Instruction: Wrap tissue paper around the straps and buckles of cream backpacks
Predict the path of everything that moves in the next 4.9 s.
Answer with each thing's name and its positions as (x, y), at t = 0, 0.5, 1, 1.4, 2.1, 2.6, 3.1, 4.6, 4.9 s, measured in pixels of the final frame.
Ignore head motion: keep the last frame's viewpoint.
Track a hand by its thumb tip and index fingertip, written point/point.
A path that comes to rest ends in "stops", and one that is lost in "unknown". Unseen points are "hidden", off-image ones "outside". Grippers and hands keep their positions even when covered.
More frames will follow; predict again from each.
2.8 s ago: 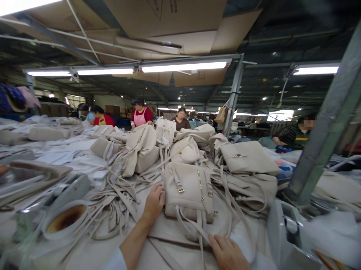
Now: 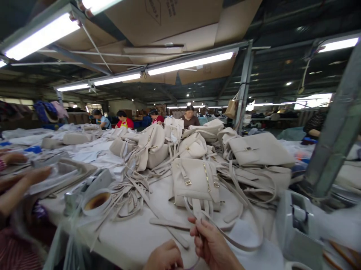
left hand: (186, 267)/outside (195, 221)/(200, 224) (200, 203)/(201, 204) (200, 203)/(202, 199) (206, 231)/(212, 238) (204, 230)/(199, 226) (205, 245)/(201, 242) (204, 251)/(206, 240) (205, 253)/(206, 238)

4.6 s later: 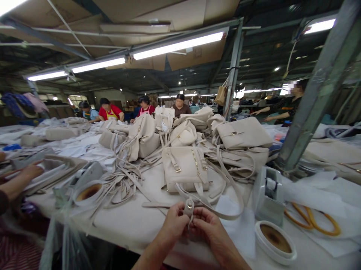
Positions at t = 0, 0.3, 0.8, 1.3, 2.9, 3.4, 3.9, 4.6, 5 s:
cream backpack with gold zippers and buckles: (185, 169) (185, 169) (185, 169) (185, 169) (185, 169) (185, 169) (185, 169) (176, 165) (173, 166)
left hand: (190, 223)/(192, 214) (191, 225)/(192, 213) (189, 213)/(182, 211) (188, 223)/(193, 228) (188, 206)/(185, 206) (193, 229)/(195, 221) (194, 206)/(190, 210) (184, 198)/(184, 199) (184, 203)/(183, 203)
right hand: (191, 219)/(189, 214) (188, 218)/(189, 215) (191, 229)/(198, 224) (188, 229)/(194, 232) (194, 250)/(185, 244) unknown

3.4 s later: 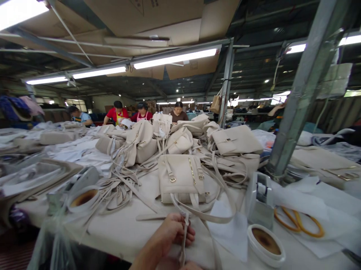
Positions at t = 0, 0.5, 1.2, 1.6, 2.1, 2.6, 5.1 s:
cream backpack with gold zippers and buckles: (181, 178) (181, 178) (173, 170) (172, 170) (173, 170) (173, 169) (172, 172)
left hand: (188, 233)/(190, 225) (190, 209)/(186, 214) (180, 203)/(180, 204) (180, 208)/(179, 208) (178, 210)/(178, 211) (176, 209)/(177, 210) (169, 211)/(171, 213)

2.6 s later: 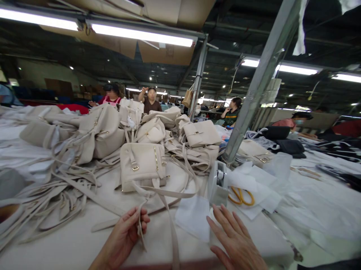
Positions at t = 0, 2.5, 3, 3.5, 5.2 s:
white tissue paper sheet: hidden (155, 240) (150, 242) (139, 248) (157, 226)
left hand: (145, 212)/(146, 212) (135, 218)/(138, 218) (141, 229)/(137, 230) (127, 230)/(126, 235) (153, 215)/(148, 219)
right hand: (218, 241)/(205, 222) (158, 239)/(156, 238) (146, 228)/(143, 244) (141, 231)/(141, 227) (155, 252)/(154, 253)

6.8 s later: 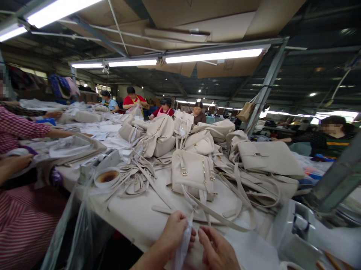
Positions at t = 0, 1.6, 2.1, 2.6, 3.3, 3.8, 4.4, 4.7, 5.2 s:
white tissue paper sheet: (183, 244) (192, 216) hidden hidden (190, 232) (182, 242) (185, 247) stops
right hand: (194, 227)/(192, 233) (193, 218)/(194, 220) unknown

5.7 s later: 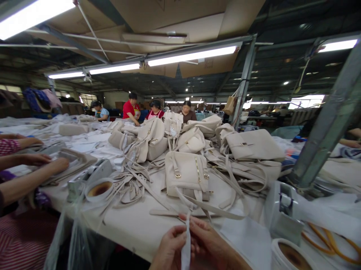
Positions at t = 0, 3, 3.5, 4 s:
cream backpack with gold zippers and buckles: (187, 175) hidden (156, 147) (157, 149)
white tissue paper sheet: (186, 246) hidden (162, 133) (162, 133)

